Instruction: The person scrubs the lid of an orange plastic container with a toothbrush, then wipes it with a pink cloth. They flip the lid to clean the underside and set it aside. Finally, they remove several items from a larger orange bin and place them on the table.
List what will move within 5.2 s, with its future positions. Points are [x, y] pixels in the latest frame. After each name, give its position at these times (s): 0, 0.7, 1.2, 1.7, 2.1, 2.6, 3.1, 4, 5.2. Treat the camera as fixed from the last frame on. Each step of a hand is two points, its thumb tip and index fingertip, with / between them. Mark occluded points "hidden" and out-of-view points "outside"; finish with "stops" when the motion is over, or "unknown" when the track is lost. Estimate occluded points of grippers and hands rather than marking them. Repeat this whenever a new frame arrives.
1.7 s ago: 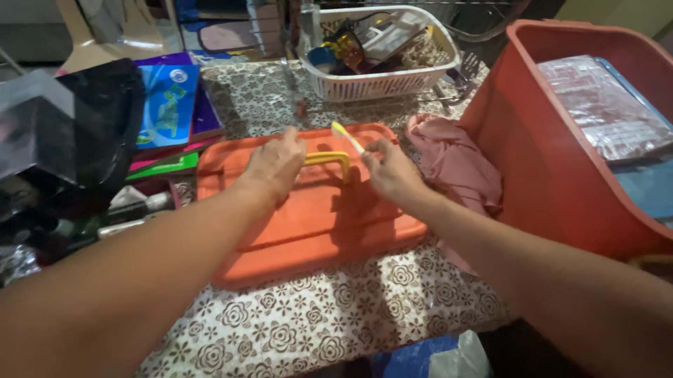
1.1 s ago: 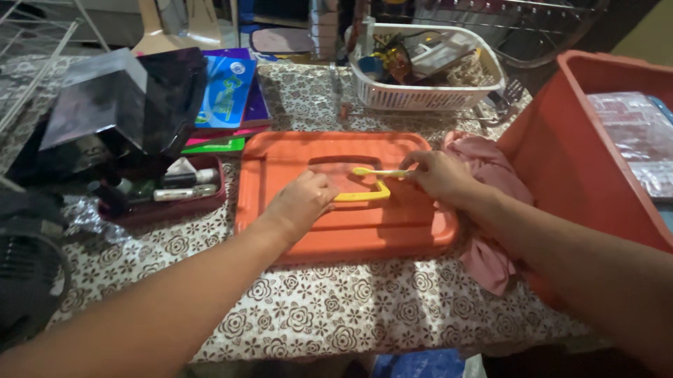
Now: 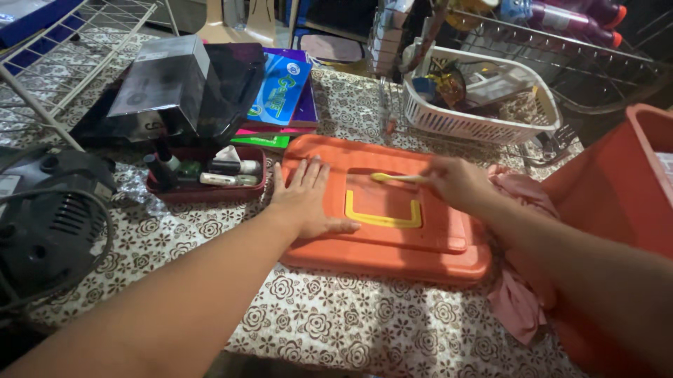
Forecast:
yellow and white toothbrush: [413, 180] [443, 197] [431, 211] [429, 209] [425, 207] [426, 206] [424, 202] [377, 205] [368, 210]
right hand: [426, 181]/[427, 177] [453, 198]/[452, 198] [439, 219]/[445, 221] [433, 211]/[439, 214] [432, 211]/[434, 213] [430, 210]/[437, 212] [431, 208]/[436, 212] [380, 208]/[383, 216] [363, 208]/[364, 214]

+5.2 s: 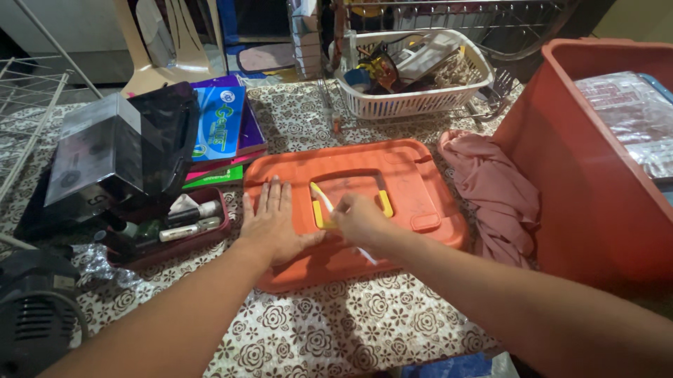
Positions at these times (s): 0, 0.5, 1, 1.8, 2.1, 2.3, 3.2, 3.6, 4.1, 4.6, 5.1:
yellow and white toothbrush: [335, 213] [334, 218] [328, 216] [346, 185] [346, 185] [362, 191] [373, 193] [379, 194] [371, 195] stops
left hand: [325, 237]/[282, 181] [322, 237]/[282, 181] [316, 234]/[279, 180] [326, 236]/[277, 180] [328, 236]/[279, 179] [326, 237]/[279, 179] [320, 231]/[280, 173] [315, 248]/[281, 176] [313, 251]/[280, 175] stops
right hand: [330, 213]/[333, 217] [328, 215]/[333, 226] [330, 218]/[336, 227] [359, 191]/[358, 192] [356, 190]/[360, 188] [369, 197]/[373, 198] [382, 198]/[384, 200] [382, 198]/[388, 201] [378, 197]/[379, 201] [374, 198]/[380, 201] [370, 200]/[375, 202]

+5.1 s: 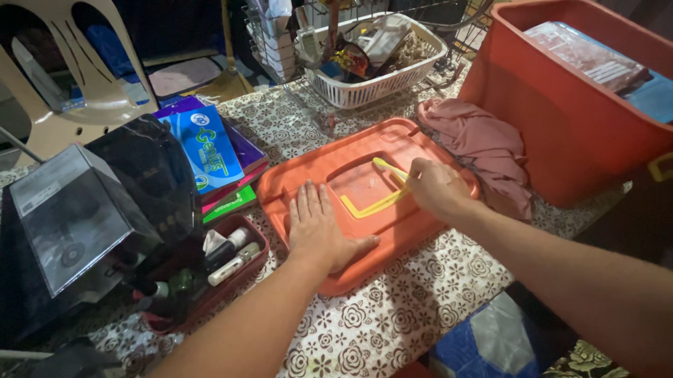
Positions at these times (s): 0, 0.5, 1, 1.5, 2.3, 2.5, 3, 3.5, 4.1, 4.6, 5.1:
yellow and white toothbrush: [403, 174] [405, 171] [402, 186] [427, 202] [409, 226] [434, 204] [446, 206] [457, 217] [464, 212] [456, 235] [436, 246]
left hand: [380, 240]/[317, 181] [379, 240]/[316, 182] [380, 241]/[318, 181] [377, 241]/[337, 185] [377, 245]/[358, 210] [376, 245]/[357, 210] [385, 245]/[356, 203] [392, 262]/[349, 189] [385, 268]/[343, 187] stops
right hand: [409, 178]/[410, 179] [406, 175]/[411, 176] [412, 195]/[411, 195] [437, 208]/[438, 208] [418, 232]/[422, 231] [443, 211]/[443, 214] [456, 217]/[459, 227] [470, 233]/[469, 234] [469, 218]/[472, 217] [473, 251]/[474, 252] [454, 262]/[451, 263]

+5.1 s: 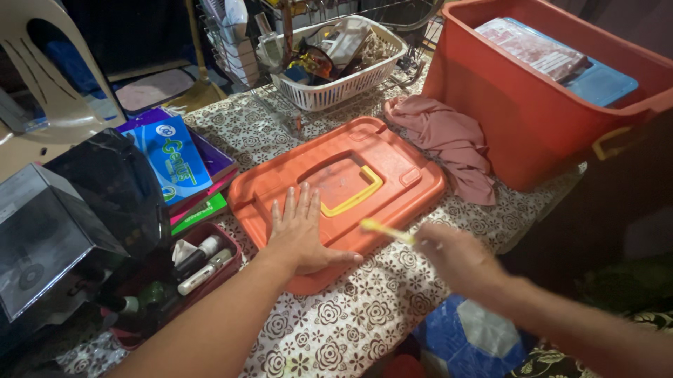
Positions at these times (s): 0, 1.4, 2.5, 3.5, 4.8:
yellow and white toothbrush: [405, 237] [398, 207] [366, 236] [343, 269] [318, 255]
left hand: [358, 264]/[311, 190] [370, 258]/[298, 198] [345, 263]/[265, 247] [331, 287]/[266, 250] [339, 285]/[262, 249]
right hand: [422, 252]/[421, 253] [417, 201]/[412, 197] [379, 234]/[377, 226] [344, 275]/[354, 270] [308, 250]/[315, 256]

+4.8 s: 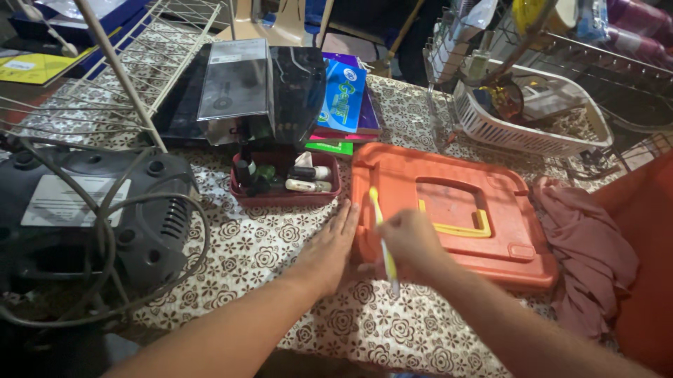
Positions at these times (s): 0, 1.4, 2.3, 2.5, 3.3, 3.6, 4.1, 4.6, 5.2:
yellow and white toothbrush: [383, 239] [401, 177] [399, 191] [403, 222] [407, 237] [411, 262] [409, 259] [411, 258] [431, 267]
right hand: [379, 229]/[379, 238] [404, 182]/[409, 181] [404, 196]/[408, 197] [410, 228]/[416, 231] [417, 245]/[423, 247] [417, 275]/[424, 278] [424, 273]/[426, 273] [426, 271]/[427, 271] [447, 280]/[446, 275]

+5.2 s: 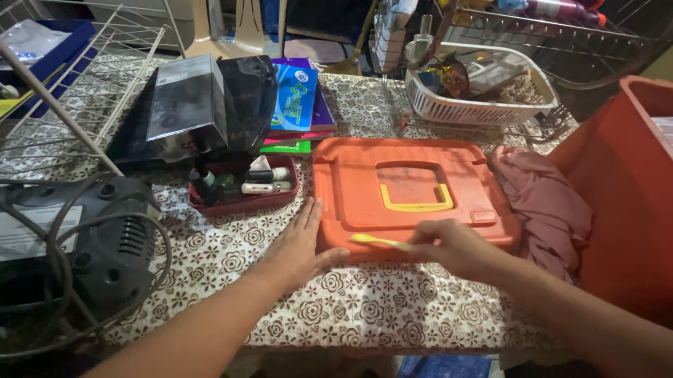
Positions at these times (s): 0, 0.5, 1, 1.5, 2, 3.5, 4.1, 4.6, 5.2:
yellow and white toothbrush: [399, 245] [450, 257] [491, 249] [461, 248] [495, 257] [524, 240] [533, 242] [527, 242] [507, 198]
left hand: [347, 254]/[315, 198] [383, 257]/[366, 188] [381, 259]/[387, 204] [400, 252]/[399, 191] [436, 258]/[437, 199] [424, 265]/[431, 208] stops
right hand: [414, 254]/[414, 250] [462, 259]/[449, 267] [501, 264]/[499, 263] [471, 259]/[473, 259] [506, 271]/[509, 271] [535, 248]/[534, 255] [543, 251]/[544, 257] [539, 253]/[538, 255] [516, 203]/[519, 208]

